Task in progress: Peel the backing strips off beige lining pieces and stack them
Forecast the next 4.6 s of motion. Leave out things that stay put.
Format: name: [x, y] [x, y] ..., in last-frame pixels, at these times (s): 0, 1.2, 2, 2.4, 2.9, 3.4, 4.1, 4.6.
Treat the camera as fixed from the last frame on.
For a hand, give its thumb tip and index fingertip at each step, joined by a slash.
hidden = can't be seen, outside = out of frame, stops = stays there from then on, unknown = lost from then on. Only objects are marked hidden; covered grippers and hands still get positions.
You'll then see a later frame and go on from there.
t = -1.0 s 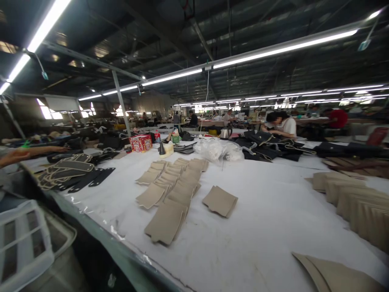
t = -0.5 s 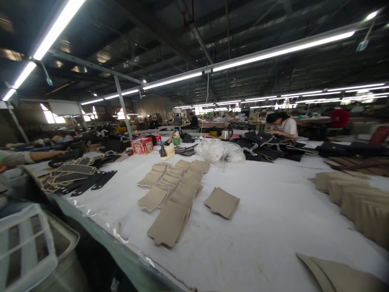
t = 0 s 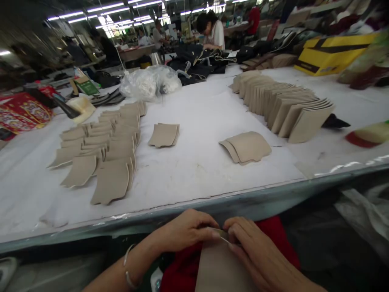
beige lining piece: [220, 268] [221, 275] [228, 276] [229, 277] [229, 278] [228, 272] [229, 216] hidden
right hand: [231, 239]/[228, 247] [228, 244]/[230, 254] [232, 248]/[240, 257] [241, 253]/[248, 263] [246, 253]/[255, 267] [248, 247]/[255, 260] [249, 190]/[250, 199] unknown

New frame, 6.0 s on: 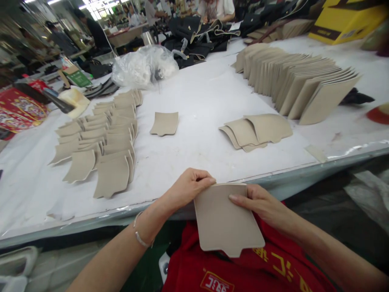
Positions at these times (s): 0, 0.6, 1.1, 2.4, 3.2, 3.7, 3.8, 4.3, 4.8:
beige lining piece: [227, 219] [233, 245] [227, 245] [237, 247] [236, 253] [230, 253] [231, 254] [231, 261] [241, 261]
left hand: [214, 179]/[214, 189] [226, 219]/[227, 222] [222, 216]/[223, 221] unknown
right hand: [228, 197]/[223, 204] [239, 228]/[232, 228] [228, 225]/[228, 221] [226, 237]/[235, 239] [250, 231]/[241, 236] [236, 226]/[232, 234] [237, 226]/[234, 236] [238, 230]/[239, 242] [245, 237]/[248, 243]

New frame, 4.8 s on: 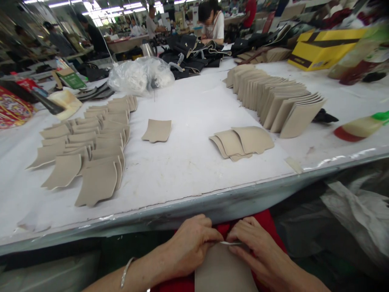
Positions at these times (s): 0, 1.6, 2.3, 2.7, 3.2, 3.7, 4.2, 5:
beige lining piece: [222, 270] [238, 217] [241, 158] [242, 137] [257, 138] stops
beige lining piece: [157, 131] [157, 131] [159, 130] [156, 129] [198, 172] [208, 221] [208, 246] [203, 264]
left hand: [218, 240]/[223, 253] [210, 183]/[211, 189] [170, 140]/[159, 133] [163, 138]/[162, 140] [209, 194]/[208, 199] [200, 193]/[202, 199] [206, 227]/[208, 229] [202, 238]/[204, 238]
right hand: [229, 245]/[231, 252] [243, 191]/[239, 187] unknown

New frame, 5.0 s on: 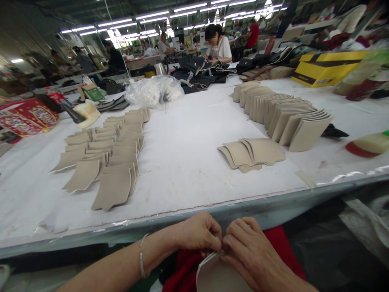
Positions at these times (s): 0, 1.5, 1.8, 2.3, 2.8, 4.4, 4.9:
beige lining piece: [218, 277] [225, 277] [227, 279] [229, 280] [240, 287] [251, 231] [269, 139]
left hand: [216, 249]/[218, 249] [214, 255]/[222, 261] [212, 257]/[221, 261] [215, 260]/[218, 259] [236, 261]/[232, 270] [227, 216]/[229, 222] [225, 147]/[225, 150]
right hand: [224, 249]/[226, 256] [234, 248]/[237, 263] [234, 249]/[237, 264] [237, 252]/[240, 265] [239, 253]/[240, 259] [267, 231]/[263, 241] [264, 132]/[268, 140]

